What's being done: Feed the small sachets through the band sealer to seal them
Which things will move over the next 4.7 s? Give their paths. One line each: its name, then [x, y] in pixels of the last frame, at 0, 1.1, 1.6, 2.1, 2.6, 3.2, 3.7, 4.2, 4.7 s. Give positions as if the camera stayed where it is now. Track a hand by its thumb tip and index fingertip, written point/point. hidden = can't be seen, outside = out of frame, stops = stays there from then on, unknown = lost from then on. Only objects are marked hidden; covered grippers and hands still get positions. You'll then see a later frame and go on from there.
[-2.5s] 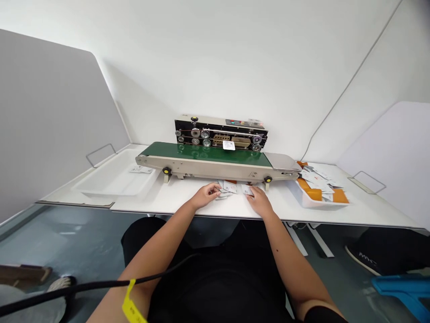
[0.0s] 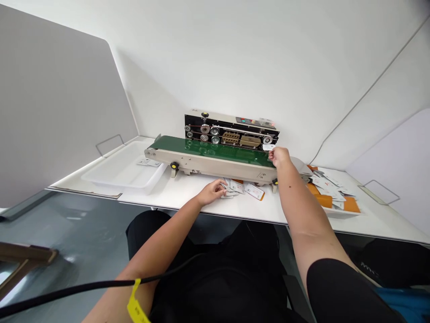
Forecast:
white sachet: [254, 191] [251, 189] [242, 199] [240, 202] [240, 204] [272, 148] [248, 146] stops
left hand: [228, 191]/[226, 187] [228, 190]/[227, 187] [229, 193]/[229, 185] [230, 198]/[229, 193] [230, 199]/[228, 193] [229, 194]/[226, 189] stops

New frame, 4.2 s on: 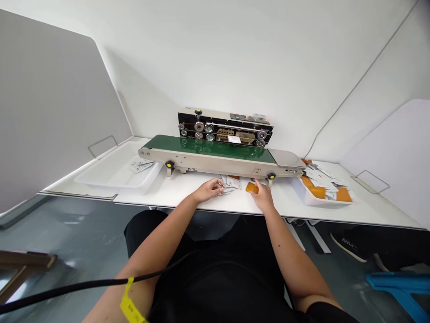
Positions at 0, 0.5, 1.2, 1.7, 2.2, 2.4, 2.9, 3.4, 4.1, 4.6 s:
orange sachet: [252, 188] [251, 190] [232, 197] [226, 179] [227, 193] [227, 193] [233, 187] [270, 144] [244, 145] [218, 142]
right hand: [251, 190]/[254, 180] [250, 191]/[253, 180] [231, 192]/[234, 184] [231, 185]/[230, 185] [234, 188]/[232, 182] [235, 187]/[233, 181] [238, 183]/[239, 178] [272, 144]/[276, 143] [250, 147]/[253, 142] unknown

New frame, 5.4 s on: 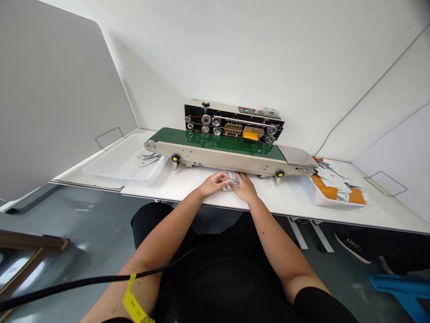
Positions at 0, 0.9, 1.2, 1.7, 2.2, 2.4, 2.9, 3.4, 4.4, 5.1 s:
white sachet: [232, 179] [237, 184] [260, 163] [274, 136] [245, 130] [245, 130] [245, 130] [245, 130] [245, 130] hidden
orange sachet: hidden [238, 174] [238, 174] [238, 174] [238, 174] [238, 174] [239, 174] [244, 176] [231, 183] [280, 139]
right hand: [232, 181]/[234, 172] [229, 188]/[231, 179] [260, 162]/[259, 161] [277, 142]/[281, 140] unknown

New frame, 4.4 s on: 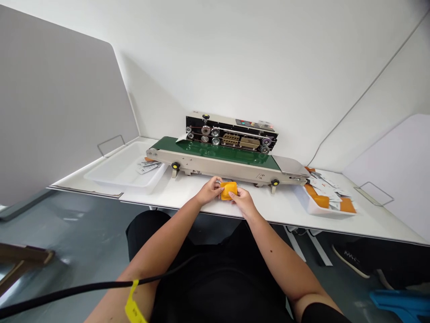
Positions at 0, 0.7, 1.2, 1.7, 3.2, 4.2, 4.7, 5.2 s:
orange sachet: [229, 191] [274, 150] [257, 148] [242, 145] [242, 145] [242, 145] hidden hidden
white sachet: hidden hidden hidden [228, 189] [229, 196] [285, 150] [263, 149] [211, 138]
right hand: [230, 191]/[230, 188] [274, 152]/[278, 152] [263, 147]/[264, 149] [231, 193]/[228, 184] [231, 194]/[229, 194] [287, 152]/[288, 153] [264, 151]/[267, 150] [258, 152]/[259, 151]

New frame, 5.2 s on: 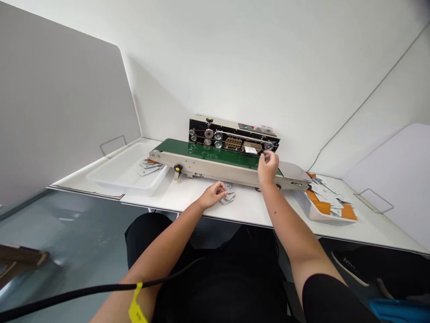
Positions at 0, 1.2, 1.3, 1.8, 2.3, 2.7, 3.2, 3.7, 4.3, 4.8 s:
white sachet: hidden [235, 195] [236, 194] [239, 194] [246, 189] [247, 192] [244, 197] [247, 203] [250, 197] [291, 171]
right hand: [262, 156]/[262, 155] [229, 196]/[224, 189] [229, 198]/[226, 188] [230, 195]/[226, 186] [237, 190]/[234, 187] [235, 191]/[233, 190] [231, 195]/[231, 193] [232, 201]/[228, 197] [237, 193]/[235, 195] [261, 175]/[259, 172]

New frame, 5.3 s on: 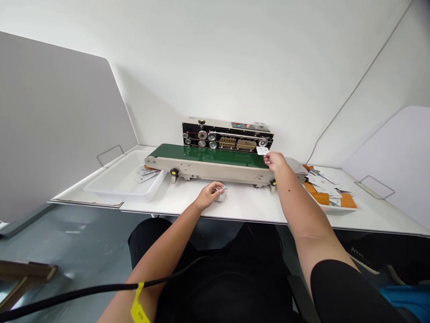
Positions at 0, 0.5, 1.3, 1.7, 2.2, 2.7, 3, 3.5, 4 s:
white sachet: [239, 155] [222, 147] [222, 147] [222, 147] [222, 147] [222, 147] [222, 147] hidden hidden
white sachet: hidden hidden hidden hidden [223, 188] [225, 184] [229, 197] stops

